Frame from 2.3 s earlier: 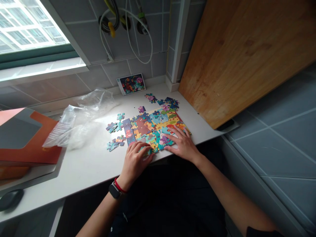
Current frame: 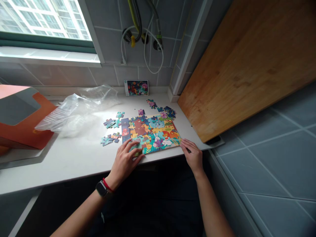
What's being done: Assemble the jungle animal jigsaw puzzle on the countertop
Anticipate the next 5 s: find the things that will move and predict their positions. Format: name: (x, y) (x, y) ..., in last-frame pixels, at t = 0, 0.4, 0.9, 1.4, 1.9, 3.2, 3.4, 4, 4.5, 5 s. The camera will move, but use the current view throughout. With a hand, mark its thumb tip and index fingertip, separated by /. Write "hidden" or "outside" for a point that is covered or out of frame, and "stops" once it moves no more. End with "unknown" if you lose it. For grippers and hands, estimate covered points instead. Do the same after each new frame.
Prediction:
left hand: (142, 154)/(142, 151) (142, 154)/(142, 152) (142, 155)/(142, 149) (142, 154)/(141, 149) (136, 150)/(135, 147) (132, 158)/(133, 150) (131, 158)/(134, 153) (130, 160)/(131, 154) (130, 160)/(128, 149) (132, 159)/(129, 145)
right hand: (182, 145)/(179, 143) (182, 145)/(181, 141) (184, 148)/(182, 140) (185, 149)/(183, 141) (185, 149)/(181, 142) (185, 148)/(181, 144) (185, 149)/(181, 144) (184, 148)/(181, 144) (184, 148)/(181, 144) (181, 131)/(180, 133)

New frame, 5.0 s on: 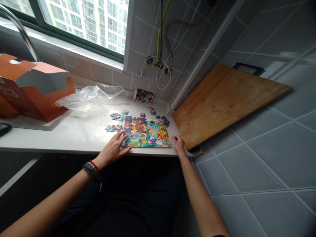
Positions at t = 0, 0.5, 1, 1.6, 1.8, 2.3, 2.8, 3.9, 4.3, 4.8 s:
left hand: (131, 147)/(130, 136) (131, 146)/(130, 136) (123, 144)/(126, 138) (130, 120)/(132, 122) (128, 120)/(131, 122) (128, 120)/(130, 122) (132, 133)/(128, 137) (133, 135)/(130, 140) (133, 135)/(128, 139) (133, 133)/(128, 138)
right hand: (172, 136)/(171, 138) (152, 126)/(153, 122) (156, 121)/(155, 120) (151, 115)/(153, 111) (152, 115)/(154, 112) (159, 113)/(160, 112) (144, 111)/(143, 111) (127, 107)/(128, 104) (121, 118)/(120, 115) (143, 117)/(143, 113)

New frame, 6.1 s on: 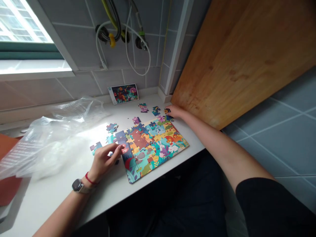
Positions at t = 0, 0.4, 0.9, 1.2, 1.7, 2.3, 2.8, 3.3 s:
dark blue edge puzzle piece: (169, 111) (169, 110) (168, 118) (157, 133) (155, 143) (184, 130) stops
left hand: (121, 149)/(121, 156) (121, 149)/(121, 155) (122, 148)/(122, 155) (122, 148)/(121, 155) (121, 149)/(121, 155) (121, 145)/(122, 151) (118, 144)/(118, 150) (118, 143)/(119, 149)
right hand: (167, 115)/(164, 111) (168, 116)/(166, 109) (161, 114)/(163, 114) (150, 141)/(149, 138) (149, 148)/(145, 142) (185, 130)/(184, 128) (167, 122)/(169, 117) (172, 115)/(169, 114)

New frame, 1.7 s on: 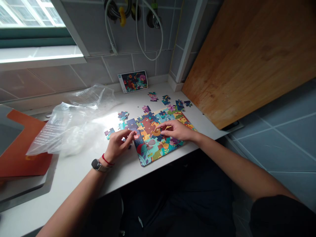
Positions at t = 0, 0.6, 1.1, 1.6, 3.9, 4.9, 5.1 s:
dark blue edge puzzle piece: (167, 129) (196, 118) stops
left hand: (134, 133)/(134, 139) (134, 130)/(134, 135) (130, 129)/(130, 135) (130, 128)/(131, 134) (126, 124)/(126, 128) (128, 130)/(129, 131) (127, 129)/(129, 132)
right hand: (161, 133)/(156, 128) (197, 118)/(196, 116) (178, 110)/(179, 105) (183, 104)/(180, 102) (173, 110)/(171, 105) (174, 110)/(172, 105) (173, 107)/(170, 103)

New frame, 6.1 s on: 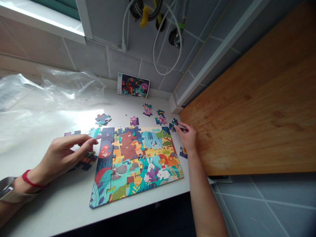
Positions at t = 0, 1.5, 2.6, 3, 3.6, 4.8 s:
left hand: (92, 141)/(94, 148) (126, 147)/(118, 151) (159, 116)/(159, 112) (171, 131)/(177, 121) (169, 127)/(174, 119) (118, 117)/(122, 111)
right hand: (176, 126)/(177, 123) (176, 124)/(174, 125) (188, 122)/(181, 121) (183, 124)/(178, 121) (176, 126)/(175, 121) (178, 126)/(176, 124)

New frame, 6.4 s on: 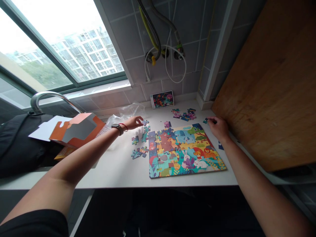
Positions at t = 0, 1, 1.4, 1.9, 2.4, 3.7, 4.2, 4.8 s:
blue puzzle piece with turquoise leaves: (136, 153) (136, 153) (136, 153) (136, 150) (135, 151) (130, 153) (131, 148) (142, 149)
left hand: (144, 126)/(143, 122) (134, 156)/(138, 145) (131, 158)/(132, 151) (131, 156)/(131, 149) (131, 153)/(130, 150) (129, 158)/(128, 149) (130, 149)/(123, 148) (138, 150)/(133, 150)
right hand: (208, 120)/(206, 120) (209, 120)/(206, 120) (208, 120)/(206, 120) (216, 112)/(208, 119) (212, 114)/(207, 119) (210, 119)/(207, 119) stops

